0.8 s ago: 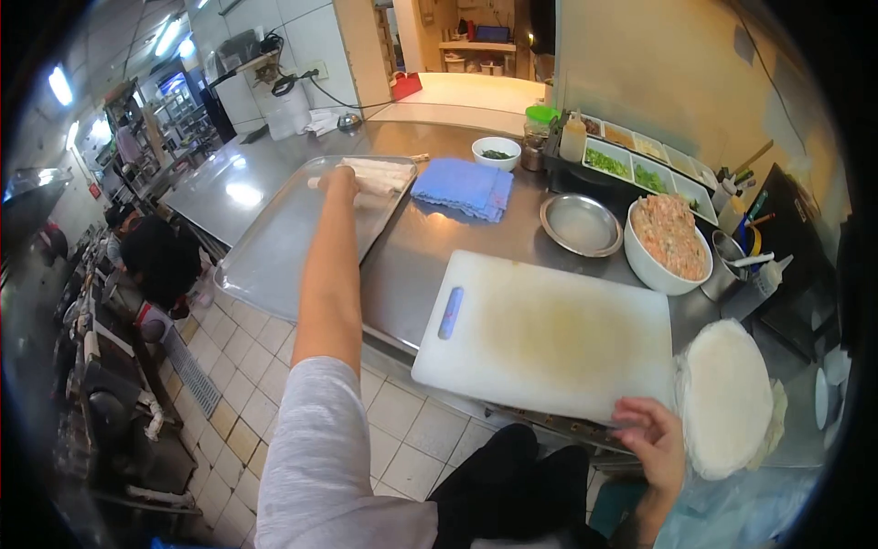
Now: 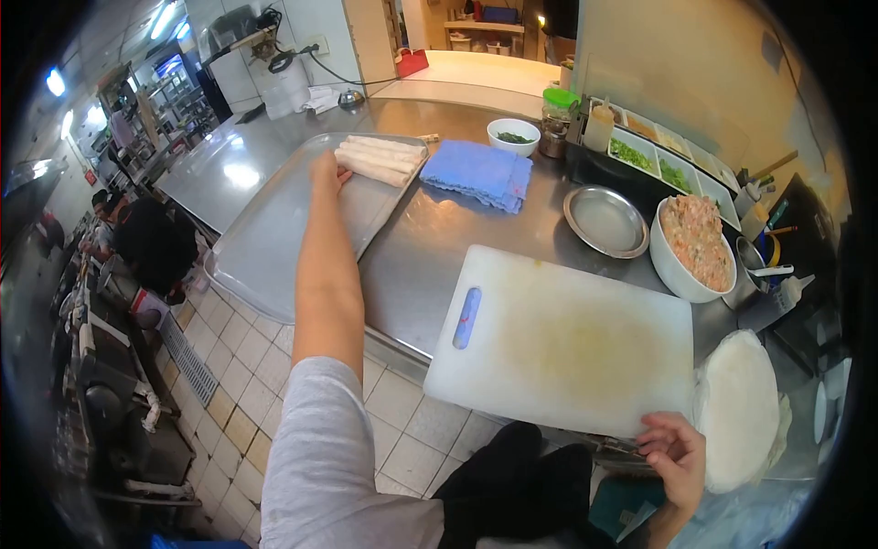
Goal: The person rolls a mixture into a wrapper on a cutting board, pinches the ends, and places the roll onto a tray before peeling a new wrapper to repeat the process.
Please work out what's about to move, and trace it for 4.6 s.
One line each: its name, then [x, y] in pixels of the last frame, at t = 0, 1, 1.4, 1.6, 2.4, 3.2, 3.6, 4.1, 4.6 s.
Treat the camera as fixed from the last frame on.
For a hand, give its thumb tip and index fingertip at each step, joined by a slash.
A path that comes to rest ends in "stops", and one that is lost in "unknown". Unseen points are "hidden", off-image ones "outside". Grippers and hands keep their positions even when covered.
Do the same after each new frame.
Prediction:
thin white round wrapper: [739, 409] [739, 409] [739, 409] [739, 409] [749, 415] [733, 416] [741, 432] stops
left hand: [331, 148]/[334, 154] [389, 142]/[388, 146] [529, 303]/[527, 258] [604, 398]/[616, 367] [733, 437]/[731, 435] [788, 345]/[797, 338] [675, 482]/[672, 475] [691, 471]/[687, 471] [693, 468]/[690, 468]
right hand: [645, 458]/[650, 421] [702, 475]/[714, 455] [735, 438]/[742, 428] [740, 434]/[744, 427] [729, 481]/[743, 461] [778, 432]/[781, 423] [697, 491]/[716, 475] [700, 485]/[713, 472] [727, 468]/[727, 469]

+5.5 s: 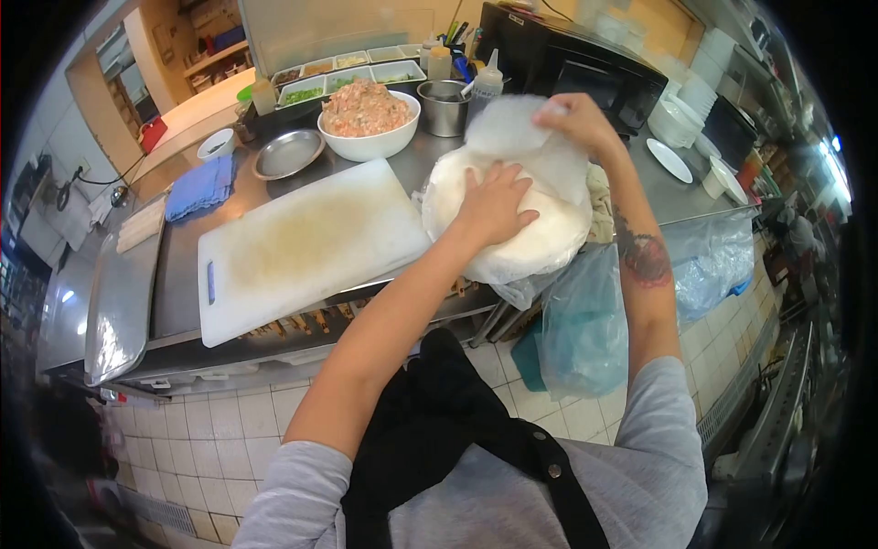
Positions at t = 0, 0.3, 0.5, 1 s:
thin white round wrapper: [528, 141] [607, 114] [665, 129] [379, 115]
left hand: [530, 214]/[525, 186] [541, 223]/[528, 184] [539, 221]/[526, 186] [440, 248]/[443, 236]
right hand: [539, 118]/[545, 120] [636, 75]/[633, 83] [667, 72]/[662, 75] [472, 80]/[450, 81]

